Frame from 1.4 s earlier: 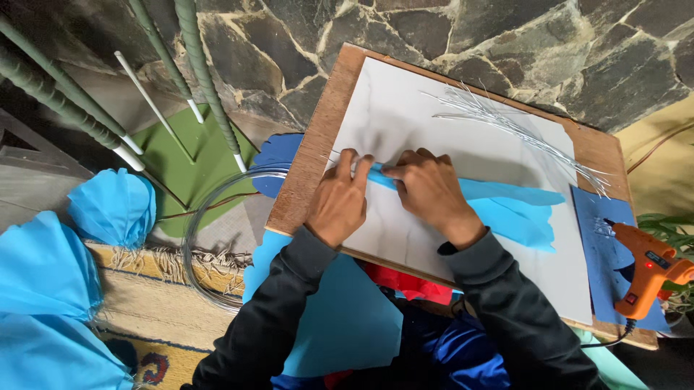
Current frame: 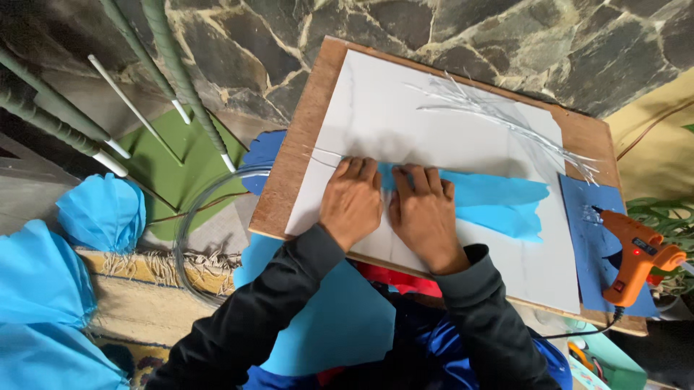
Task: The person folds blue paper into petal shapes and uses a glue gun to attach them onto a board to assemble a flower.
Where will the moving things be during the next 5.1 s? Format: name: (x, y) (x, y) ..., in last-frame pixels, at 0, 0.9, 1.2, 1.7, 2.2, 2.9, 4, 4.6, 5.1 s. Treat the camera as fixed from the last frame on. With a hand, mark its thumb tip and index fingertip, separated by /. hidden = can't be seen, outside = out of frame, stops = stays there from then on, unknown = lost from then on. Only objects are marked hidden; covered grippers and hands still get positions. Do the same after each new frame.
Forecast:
left hand: (377, 198)/(374, 180) (388, 201)/(388, 180) (403, 203)/(405, 174) (412, 201)/(418, 175) (414, 198)/(418, 174) (399, 188)/(402, 173) (393, 187)/(386, 174) (363, 193)/(366, 173) (358, 186)/(357, 162)
right hand: (398, 196)/(395, 174) (450, 198)/(440, 178) (445, 202)/(434, 180) (442, 203)/(429, 178) (446, 200)/(427, 176) (445, 205)/(435, 178) (446, 207)/(444, 180) (394, 196)/(389, 169) (395, 190)/(380, 168)

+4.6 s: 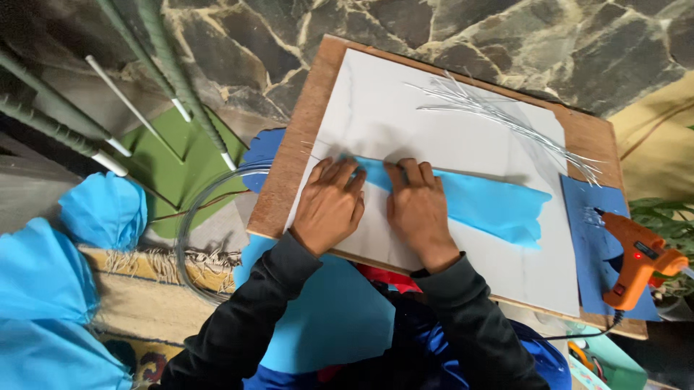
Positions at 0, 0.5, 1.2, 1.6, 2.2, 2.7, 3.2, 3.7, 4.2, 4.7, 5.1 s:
left hand: (361, 195)/(365, 174) (356, 188)/(356, 164) (342, 179)/(344, 163) (343, 182)/(342, 162) (374, 205)/(373, 173) (374, 201)/(374, 174) (388, 198)/(391, 170) (395, 189)/(391, 173) (404, 199)/(404, 177) (407, 201)/(405, 180) (422, 208)/(441, 181)
right hand: (393, 198)/(388, 170) (394, 191)/(379, 169) (394, 193)/(381, 170) (393, 193)/(381, 170) (391, 199)/(387, 177) (391, 200)/(385, 173) (407, 198)/(403, 177) (428, 192)/(423, 176) (443, 199)/(437, 179) (486, 192)/(475, 171) (496, 207)/(486, 183)

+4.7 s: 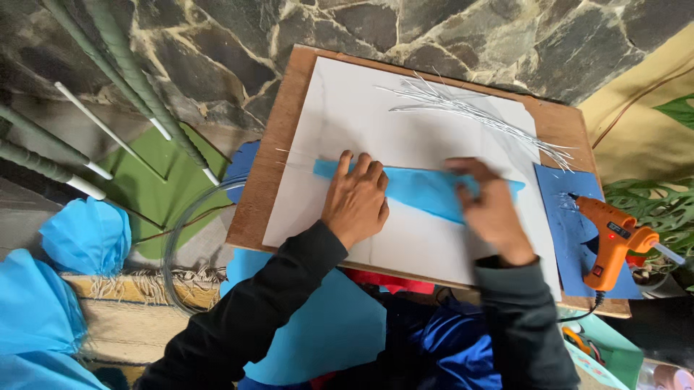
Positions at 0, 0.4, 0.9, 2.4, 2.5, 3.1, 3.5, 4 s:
light blue paper petal with wire ribs: (421, 190) (425, 190) (425, 189) (433, 177) (435, 177) (425, 193) (426, 184) (421, 188)
orange hot glue gun: (614, 233) (614, 233) (614, 233) (614, 233) (614, 233) (614, 233) (616, 233) (693, 261)
left hand: (383, 200)/(380, 181) (398, 207)/(415, 178) (434, 211)/(434, 182) (412, 150)/(403, 148) (412, 150)/(404, 148) (456, 183)/(457, 162) (459, 155)/(448, 154) (453, 166)/(441, 159)
right hand: (457, 185)/(445, 166) (470, 200)/(459, 177) (474, 204)/(460, 180) (431, 207)/(423, 195) (432, 215)/(423, 203) (615, 255)/(654, 255) (592, 238)/(595, 239) (662, 257)/(657, 243)

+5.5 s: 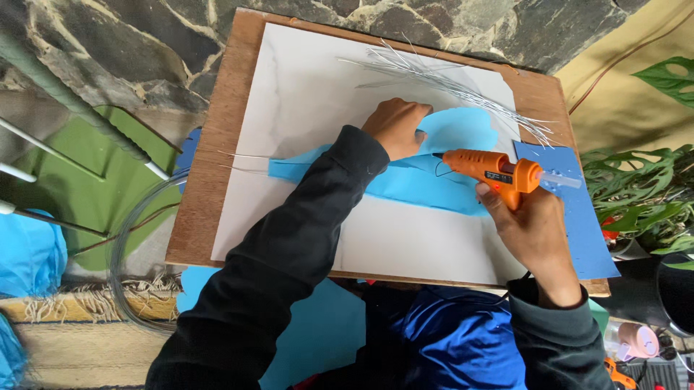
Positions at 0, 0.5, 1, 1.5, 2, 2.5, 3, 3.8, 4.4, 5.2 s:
orange hot glue gun: (496, 177) (484, 172) (478, 173) (485, 173) (492, 174) (499, 175) (498, 175) (487, 175) (504, 173) (513, 174)
right hand: (485, 186)/(498, 195) (474, 180)/(490, 186) (471, 180)/(485, 185) (478, 182)/(488, 171) (486, 184)/(497, 180) (492, 184)/(506, 176) (491, 185)/(501, 182) (481, 185)/(496, 186) (497, 183)/(515, 188) (505, 185)/(526, 203)

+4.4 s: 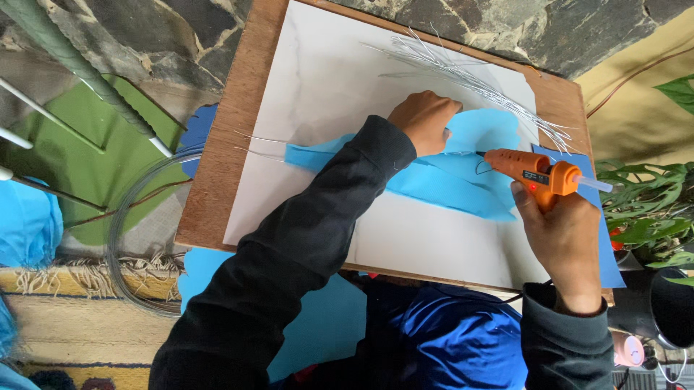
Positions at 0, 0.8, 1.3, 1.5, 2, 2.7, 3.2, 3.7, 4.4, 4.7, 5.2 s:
light blue paper petal with wire ribs: (411, 167) (410, 167) (410, 166) (411, 166) (411, 168) (416, 176) (425, 174) (418, 171) stops
orange hot glue gun: (534, 177) (542, 178) (563, 184) (585, 183) outside (623, 225) stops
left hand: (444, 133)/(450, 117) (445, 132)/(453, 114) (445, 133)/(450, 119) (446, 134)/(451, 116) (450, 136)/(457, 115) (440, 184)/(437, 196) (465, 213)/(472, 178) (465, 210)/(459, 168) (457, 196)/(466, 161) (460, 195)/(470, 161) (455, 197)/(463, 169)
right hand: (522, 187)/(539, 192) (529, 188)/(548, 209) (546, 187)/(538, 196) (563, 188)/(554, 184) outside/(678, 171) (591, 239)/(599, 238) (515, 205)/(502, 177) (486, 193)/(470, 165) (481, 197)/(476, 165) (480, 196)/(475, 163) (503, 196)/(499, 158)

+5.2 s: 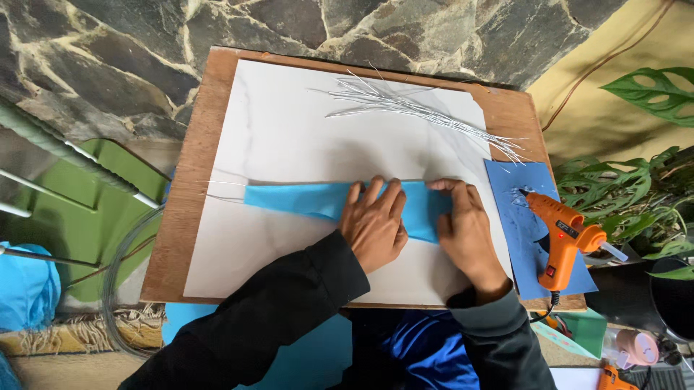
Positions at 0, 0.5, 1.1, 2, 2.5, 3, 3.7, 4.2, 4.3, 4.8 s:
light blue paper petal with wire ribs: (362, 203) (360, 203) (362, 203) (363, 204) (363, 202) (363, 200) (366, 206) (371, 210) stops
left hand: (397, 225)/(400, 198) (404, 225)/(415, 200) (407, 223)/(417, 207) (397, 224)/(408, 194) (395, 223)/(390, 195) (395, 221)/(389, 192) (359, 224)/(374, 193) (352, 224)/(360, 195) (343, 226)/(357, 192) (362, 194)/(362, 183)
right hand: (444, 218)/(433, 183) (444, 216)/(423, 189) (454, 217)/(436, 189) (467, 213)/(455, 184) (431, 212)/(405, 190) (427, 218)/(409, 192) (434, 252)/(417, 244) (417, 267)/(408, 256) (418, 268)/(407, 254) (411, 267)/(401, 252)

